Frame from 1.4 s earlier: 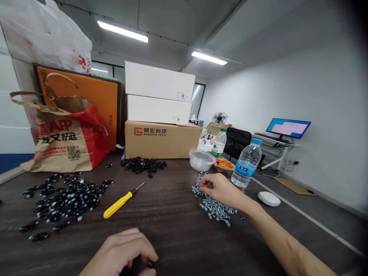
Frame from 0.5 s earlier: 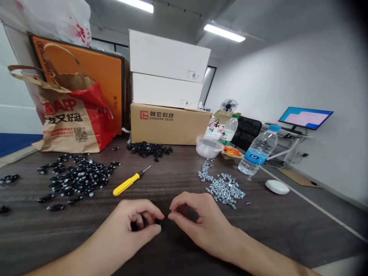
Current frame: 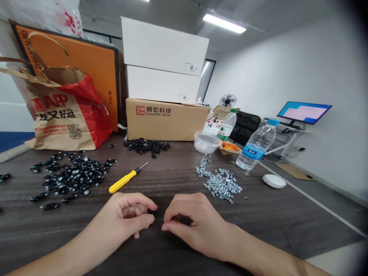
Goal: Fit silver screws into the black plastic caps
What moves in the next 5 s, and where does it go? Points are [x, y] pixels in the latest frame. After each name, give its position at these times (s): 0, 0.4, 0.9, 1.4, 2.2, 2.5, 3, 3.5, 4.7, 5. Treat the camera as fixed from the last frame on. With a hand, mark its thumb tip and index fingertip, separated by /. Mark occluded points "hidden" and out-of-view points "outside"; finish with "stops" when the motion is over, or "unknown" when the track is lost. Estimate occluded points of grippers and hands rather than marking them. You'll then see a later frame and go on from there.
black plastic cap: [152, 213] [152, 215] [152, 208] [154, 216] [157, 221] [158, 225] [156, 221] [154, 216] [157, 224] [157, 222]
small silver screw: hidden hidden [166, 213] [165, 215] [163, 220] [164, 222] [164, 221] stops
left hand: [156, 217]/[157, 213] [155, 214]/[153, 214] [153, 208]/[156, 204] [157, 219]/[154, 217] [158, 221]/[158, 218] [158, 227]/[161, 221] [156, 217]/[153, 215] [156, 207]/[159, 211] [158, 232]/[156, 226] [156, 230]/[154, 229]
right hand: [163, 228]/[165, 229] [166, 221]/[161, 224] [166, 218]/[161, 215] [164, 225]/[159, 224] [167, 226]/[159, 222] [165, 227]/[159, 222] [166, 225]/[161, 225] [167, 225]/[160, 222] [158, 228]/[159, 223] [156, 237]/[160, 221]

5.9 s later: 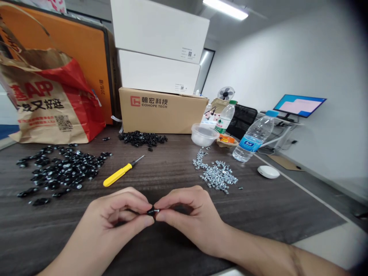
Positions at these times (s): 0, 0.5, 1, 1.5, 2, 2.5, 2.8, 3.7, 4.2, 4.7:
black plastic cap: [152, 212] [152, 211] [152, 211] [152, 215] [153, 214] [154, 216] [154, 216] [154, 226] [155, 223] [157, 226]
small silver screw: [157, 211] [158, 210] [156, 209] [157, 213] [158, 213] [158, 213] [159, 216] [157, 225] [160, 221] [161, 226]
left hand: [153, 216]/[151, 218] [151, 214]/[152, 216] [152, 215]/[153, 216] [153, 215]/[155, 218] [152, 216]/[153, 217] [151, 218]/[153, 222] [152, 216]/[155, 220] [150, 223]/[154, 239] [150, 223]/[155, 234] [148, 223]/[155, 235]
right hand: [154, 215]/[151, 212] [156, 212]/[152, 212] [155, 212]/[150, 211] [156, 220]/[153, 217] [155, 218]/[153, 215] [153, 219]/[155, 214] [152, 228]/[155, 218] [152, 241]/[156, 231] [156, 235]/[155, 226] [159, 237]/[156, 233]

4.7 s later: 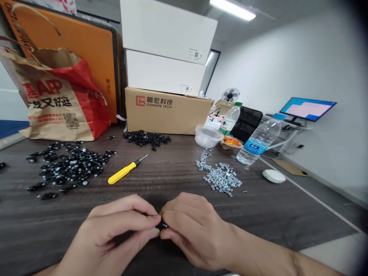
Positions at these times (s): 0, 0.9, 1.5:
left hand: [153, 223]/[160, 235] [157, 220]/[165, 220] [156, 223]/[165, 226]
right hand: [164, 237]/[160, 233] [166, 222]/[163, 231] [166, 224]/[167, 230]

